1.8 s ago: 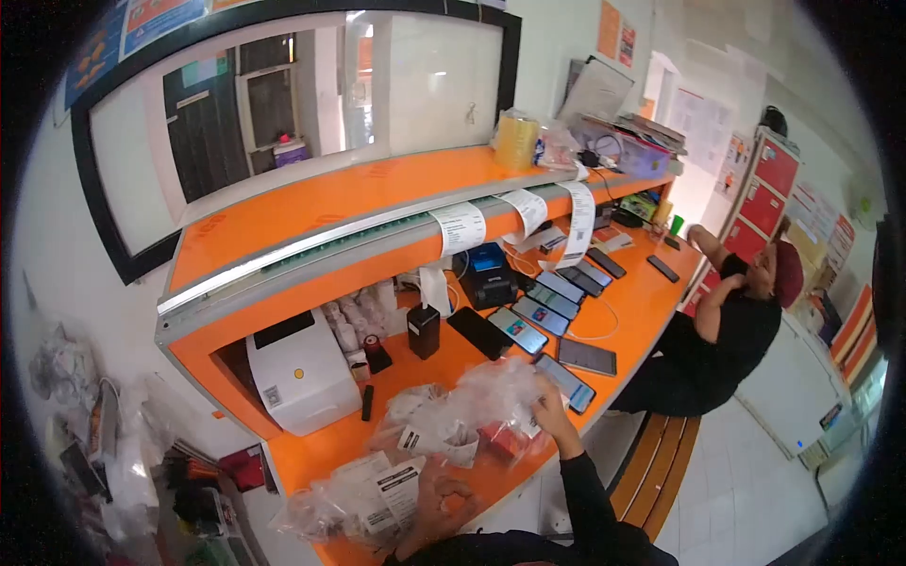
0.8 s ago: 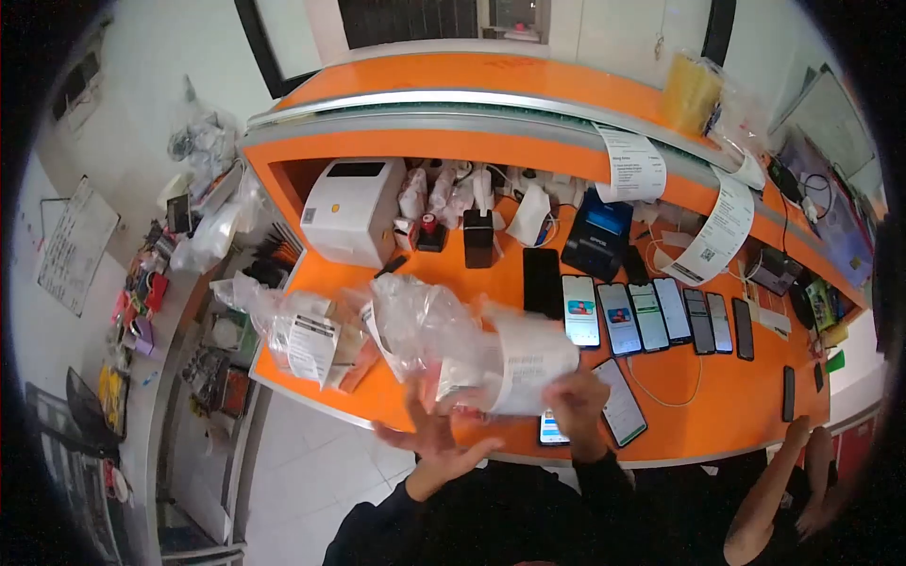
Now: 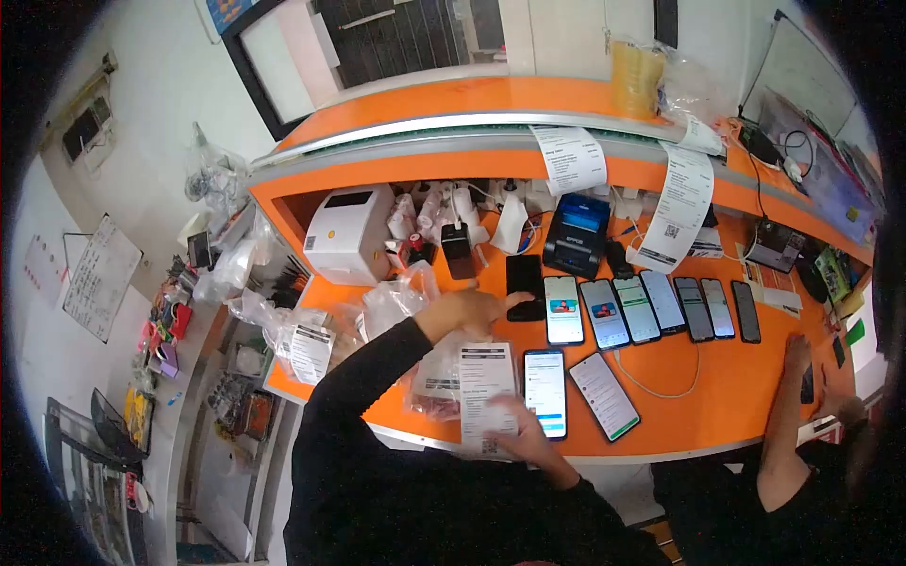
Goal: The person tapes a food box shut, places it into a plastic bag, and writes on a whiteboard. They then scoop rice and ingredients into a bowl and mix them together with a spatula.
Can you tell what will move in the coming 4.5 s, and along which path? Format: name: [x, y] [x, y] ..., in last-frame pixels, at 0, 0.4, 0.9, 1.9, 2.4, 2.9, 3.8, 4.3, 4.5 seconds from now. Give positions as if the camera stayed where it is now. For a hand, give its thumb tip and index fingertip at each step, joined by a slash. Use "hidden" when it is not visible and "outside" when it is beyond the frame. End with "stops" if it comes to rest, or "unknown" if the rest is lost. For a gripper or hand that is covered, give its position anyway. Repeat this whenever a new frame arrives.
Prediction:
printed paper receipt: [487, 396] [497, 393] [498, 366] hidden hidden hidden hidden hidden hidden
blue pen: hidden hidden hidden [174, 398] [174, 398] [174, 398] [164, 385] [148, 364] [143, 367]
left hand: [497, 342]/[529, 290] [466, 339]/[480, 315] [486, 416]/[481, 414] [304, 435]/[307, 427] unknown
right hand: [487, 430]/[491, 399] [507, 439]/[504, 427] [506, 395]/[509, 374] [300, 397]/[285, 381] unknown

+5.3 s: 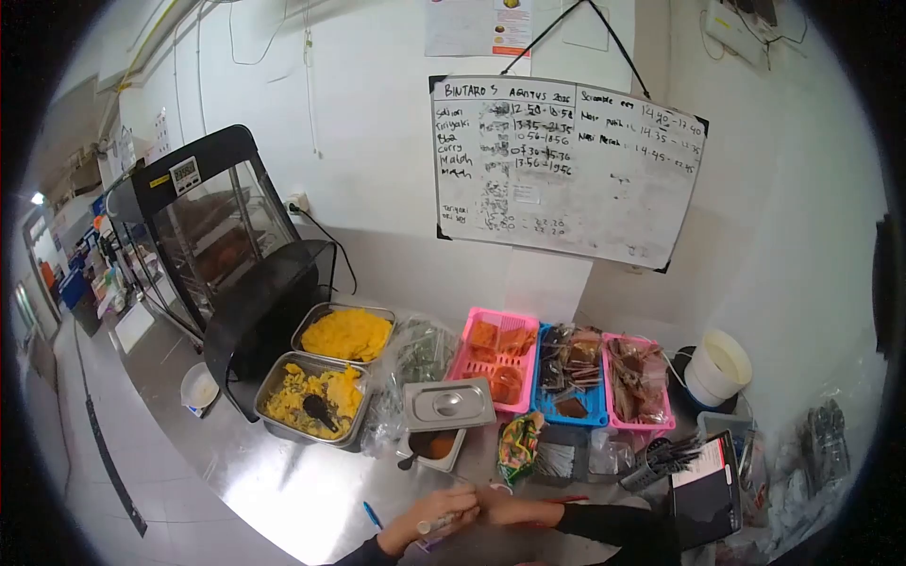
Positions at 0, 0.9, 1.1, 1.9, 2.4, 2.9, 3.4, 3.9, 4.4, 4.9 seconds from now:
white whiteboard marker: [439, 522] [333, 458] [376, 366] [376, 301] [368, 302] [370, 299] [372, 296] [396, 301] [422, 306] [428, 309]
hanging whiteboard: [563, 167] [562, 176] [558, 185] [543, 191] [544, 192] [544, 193] [547, 189] [551, 189] [555, 191] [559, 191]
left hand: [477, 507]/[469, 504] [346, 432]/[347, 437] [404, 342]/[398, 338] [386, 266]/[381, 271] [389, 267]/[383, 277] [393, 266]/[387, 274] [397, 266]/[390, 275] [423, 268]/[416, 274] [446, 270]/[437, 279] [456, 277]/[447, 285]
right hand: [465, 515]/[461, 507] [593, 263]/[585, 259] [609, 282]/[595, 269] [630, 289]/[608, 278] stops

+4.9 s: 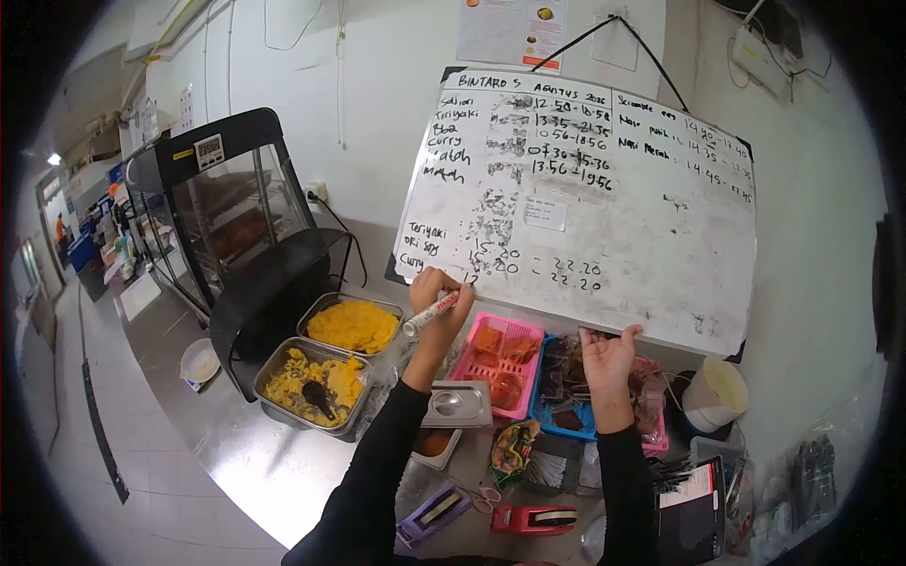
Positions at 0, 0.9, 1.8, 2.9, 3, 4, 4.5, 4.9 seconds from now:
white whiteboard marker: [433, 311] [459, 318] [474, 339] [501, 355] [500, 351] [504, 344] [506, 345] [491, 317]
hanging whiteboard: [578, 204] [581, 207] [587, 212] [610, 209] stops
left hand: [464, 282]/[454, 289] [491, 287]/[483, 292] [497, 331]/[505, 290] [518, 351]/[521, 348] [521, 350]/[528, 341] [525, 342]/[521, 348] [525, 341]/[523, 345] [509, 291]/[523, 298]

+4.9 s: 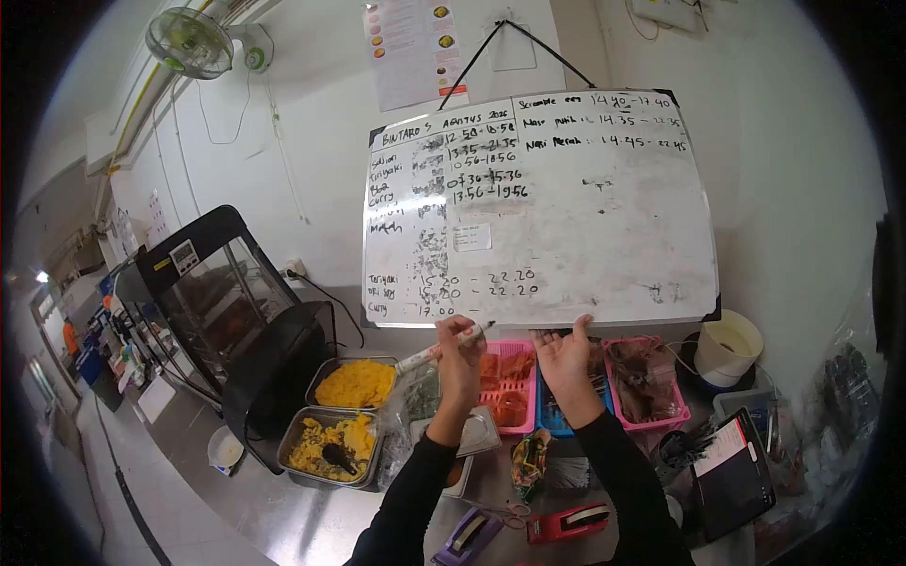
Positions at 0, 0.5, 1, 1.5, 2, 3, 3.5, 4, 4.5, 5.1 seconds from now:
white whiteboard marker: [440, 348] [458, 352] [459, 353] [485, 341] [488, 344] [469, 360] [484, 359] [490, 355] [482, 357] [375, 507]
hanging whiteboard: [539, 211] [539, 214] [537, 214] [494, 224] [491, 229] [523, 215] [522, 217] [527, 216] [527, 216] [527, 193]
left hand: [449, 320]/[466, 323] [487, 315]/[482, 314] [487, 316]/[482, 314] [477, 320]/[469, 318] [473, 322]/[464, 319] [482, 318]/[474, 319] [495, 320]/[487, 319] [509, 317]/[499, 316] [505, 317]/[497, 315] [399, 487]/[400, 489]
right hand: [590, 308]/[559, 301] [589, 308]/[559, 301] [589, 307]/[558, 301] [575, 309]/[560, 298] [579, 306]/[558, 302] [583, 308]/[553, 304] [581, 308]/[551, 302] [582, 310]/[551, 302] [579, 309]/[551, 300] [568, 286]/[552, 288]

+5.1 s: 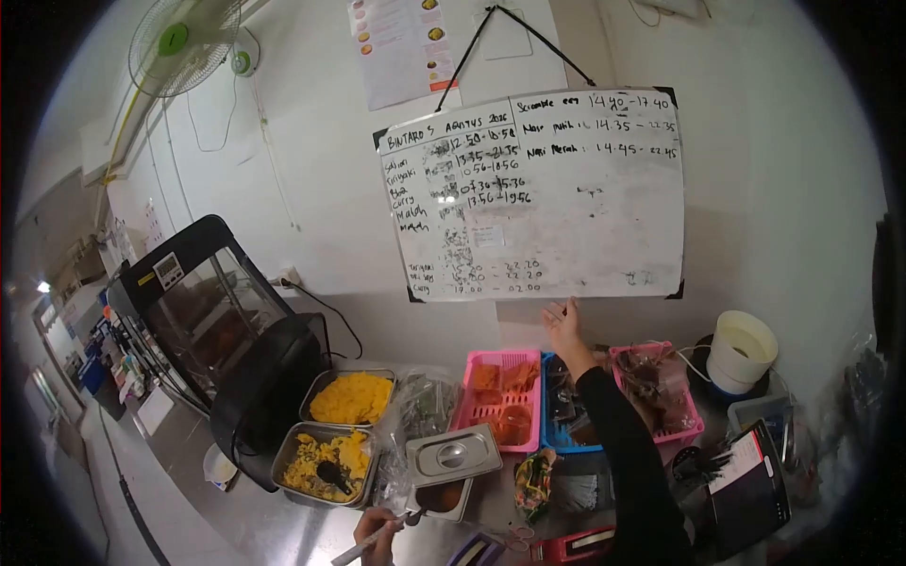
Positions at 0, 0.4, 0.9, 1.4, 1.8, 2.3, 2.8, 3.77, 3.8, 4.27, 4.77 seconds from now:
white whiteboard marker: [372, 539] outside outside outside outside outside outside outside outside hidden hidden
left hand: [398, 519]/[399, 521] outside/[441, 564] outside outside outside outside outside outside outside [147, 517]/[159, 517] [151, 542]/[160, 548]
right hand: [578, 294]/[561, 297] [496, 564]/[483, 552] outside outside outside outside outside outside outside [230, 466]/[250, 466] [264, 462]/[277, 458]

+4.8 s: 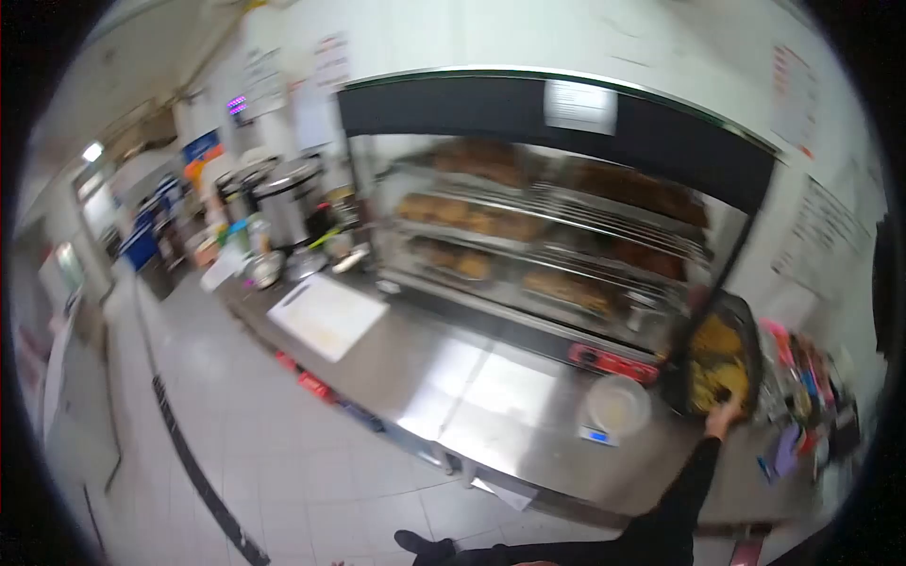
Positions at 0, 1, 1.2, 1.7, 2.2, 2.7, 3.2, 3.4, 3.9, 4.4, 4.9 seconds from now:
steel bowl with purple spatula and white cup: hidden [261, 270] [261, 270] [261, 270] [264, 275] [263, 269] [261, 269] [262, 268] [269, 248] [291, 237] [272, 254]
small steel bowl with brown sauce residue: hidden [341, 194] [341, 194] [341, 194] [337, 192] [323, 184] [292, 269] [298, 270] [281, 238] stops
steel bowl with orange spatula and white cup: hidden [350, 209] [350, 209] [350, 209] [350, 209] [350, 209] [350, 209] [350, 209] [351, 205] [370, 184] [333, 288]
left hand: [330, 558]/[338, 557] [263, 477]/[267, 479] [245, 443]/[249, 444] [216, 290]/[218, 292] [249, 280]/[253, 287] [247, 274]/[251, 280] [246, 273]/[249, 275] [247, 272]/[250, 275] [253, 251]/[257, 254] [276, 238]/[278, 243] [263, 249]/[265, 253]
right hand: [733, 385]/[731, 381] [261, 326]/[261, 329] [256, 300]/[262, 298] [292, 243]/[301, 243] [340, 191]/[342, 201] [331, 198]/[335, 202] [300, 281]/[306, 287] [304, 284]/[311, 293] [340, 200]/[346, 212] [355, 189]/[357, 191] [315, 288]/[325, 297]

